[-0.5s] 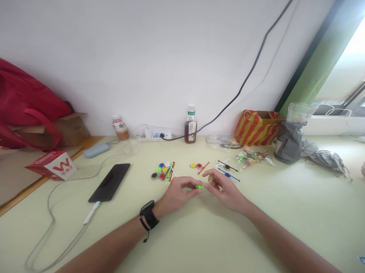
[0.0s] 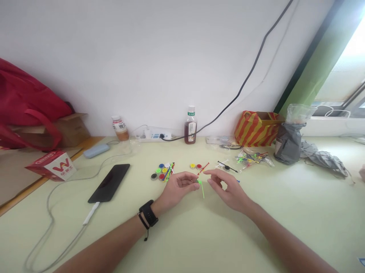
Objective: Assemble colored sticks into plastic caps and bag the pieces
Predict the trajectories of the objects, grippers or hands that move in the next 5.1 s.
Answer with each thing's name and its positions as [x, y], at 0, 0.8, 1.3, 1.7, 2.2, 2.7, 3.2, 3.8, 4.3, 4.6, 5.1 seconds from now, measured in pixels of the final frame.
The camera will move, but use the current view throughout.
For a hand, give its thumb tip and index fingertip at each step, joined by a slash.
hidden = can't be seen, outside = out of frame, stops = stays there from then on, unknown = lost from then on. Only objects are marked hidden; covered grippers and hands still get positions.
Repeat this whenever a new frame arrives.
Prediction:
green cap with green stick: [200, 184] [201, 185] [221, 164] [235, 156] [214, 188] [213, 188] [225, 167] [226, 173] [227, 172] stops
yellow cap: [192, 165] [192, 165] [192, 165] [192, 165] [192, 165] [192, 165] [192, 165] [192, 165] [192, 165] [195, 167] [196, 174]
left hand: [201, 187]/[199, 180] [203, 191]/[200, 185] [199, 193]/[203, 180] [198, 194]/[204, 178] [196, 192]/[200, 172] [196, 192]/[201, 177] [196, 193]/[201, 176] [197, 191]/[201, 178] [198, 192]/[201, 171] [198, 192]/[200, 171] [194, 187]/[197, 175]
right hand: [211, 181]/[204, 172] [203, 185]/[206, 193] [223, 168]/[223, 168] [232, 163]/[233, 163] [220, 190]/[222, 192] [221, 191]/[222, 191] [229, 178]/[232, 178] [230, 176]/[230, 179] [221, 176]/[217, 174] [219, 180]/[218, 184] [220, 180]/[218, 181]

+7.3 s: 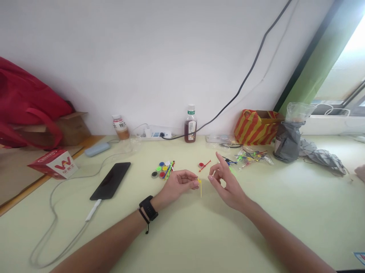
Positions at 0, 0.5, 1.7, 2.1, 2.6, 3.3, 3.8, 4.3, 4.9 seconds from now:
yellow cap: [199, 182] [200, 183] [210, 181] [211, 182] [226, 166] [224, 169] stops
yellow stick: [201, 189] [200, 183] [208, 179] [209, 179] [225, 166] [224, 169] stops
red cap: [201, 165] [201, 165] [201, 165] [201, 165] [201, 165] [201, 165] [197, 174] [191, 183] [194, 180]
red stick: [205, 166] [205, 166] [205, 166] [205, 166] [205, 166] [205, 166] [200, 170] [201, 179] [199, 174]
left hand: [199, 184]/[197, 180] [200, 185]/[197, 180] [201, 186]/[202, 186] [202, 188]/[202, 190] [202, 189]/[202, 191] [201, 192]/[203, 192] [196, 184]/[200, 173] [196, 185]/[194, 186] [202, 187]/[199, 180]
right hand: [211, 178]/[208, 162] [203, 183]/[205, 187] [213, 183]/[215, 186] [214, 182]/[216, 186] [226, 169]/[228, 171] [216, 175]/[210, 169] [201, 185]/[194, 182] [206, 182]/[199, 183] [207, 179]/[202, 179]

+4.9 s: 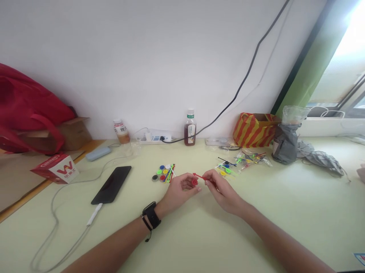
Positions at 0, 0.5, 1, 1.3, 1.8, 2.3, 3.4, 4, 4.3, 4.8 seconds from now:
red stick: [200, 177] [200, 185] [199, 187] stops
left hand: [202, 189]/[200, 182] [203, 189]/[205, 183] [201, 190]/[202, 187] [202, 190]/[203, 189] stops
right hand: [207, 182]/[203, 182] [205, 187]/[199, 177] [204, 187]/[201, 179] [204, 186]/[201, 180] [204, 187]/[200, 181] stops

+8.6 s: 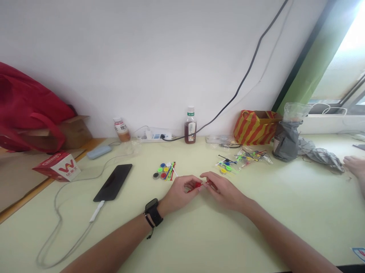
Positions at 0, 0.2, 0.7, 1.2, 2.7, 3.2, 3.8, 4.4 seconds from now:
left hand: [202, 189]/[204, 186] [202, 189]/[204, 186] [203, 189]/[205, 186] [203, 189]/[205, 186] [201, 183]/[202, 179] [199, 180]/[199, 176] stops
right hand: [207, 185]/[201, 181] [207, 185]/[201, 181] [207, 185]/[202, 181] [207, 185]/[202, 181] [209, 180]/[204, 168] [210, 173]/[214, 193] [205, 181]/[202, 181] [205, 180]/[204, 183]

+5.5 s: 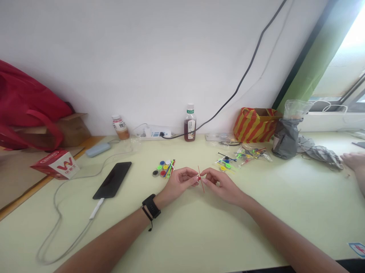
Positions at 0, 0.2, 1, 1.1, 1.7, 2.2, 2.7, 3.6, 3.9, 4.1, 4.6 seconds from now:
green cap with green stick: [228, 166] [228, 166] [228, 166] [228, 166] [228, 166] [228, 166] [230, 167] [213, 178] [206, 181] stops
yellow cap: [223, 168] [223, 168] [223, 168] [223, 168] [223, 168] [223, 168] [223, 168] [217, 189] [211, 188] stops
yellow stick: [223, 168] [223, 168] [223, 168] [223, 168] [223, 168] [223, 168] [223, 168] [221, 192] [213, 189] stops
red cap: [199, 178] [199, 178] [202, 179] [206, 177] [209, 175] [206, 180] [206, 183] [206, 186] stops
red stick: [201, 179] [201, 180] [199, 175] [203, 175] [209, 174] [207, 179] [209, 182] [207, 184] stops
black cap with black stick: [227, 158] [227, 158] [227, 158] [227, 158] [220, 162] [202, 176] [203, 176] [204, 180] [200, 183] [199, 183] [195, 184]
blue cap with blue stick: [227, 161] [227, 161] [227, 161] [227, 161] [221, 171] [216, 181] [216, 182] [213, 183] [210, 183] stops
white cap with white stick: [220, 160] [220, 160] [220, 160] [220, 160] [211, 166] [196, 180] [197, 181] [199, 183] [195, 182] stops
left hand: [200, 179]/[199, 177] [200, 180]/[199, 177] [201, 185]/[196, 171] [199, 181]/[193, 166] [197, 182]/[196, 170] [200, 188]/[198, 169] [201, 188]/[202, 175] [197, 183]/[205, 181] [201, 188]/[205, 177] [204, 191]/[205, 176] [197, 185]/[203, 181]
right hand: [204, 180]/[201, 179] [204, 180]/[201, 179] [203, 180]/[202, 182] [206, 179]/[204, 179] [217, 171]/[211, 165] [207, 182]/[201, 172] [222, 165]/[222, 168] [215, 190]/[206, 173] [211, 187]/[202, 175] [210, 188]/[201, 176] [215, 189]/[210, 175]

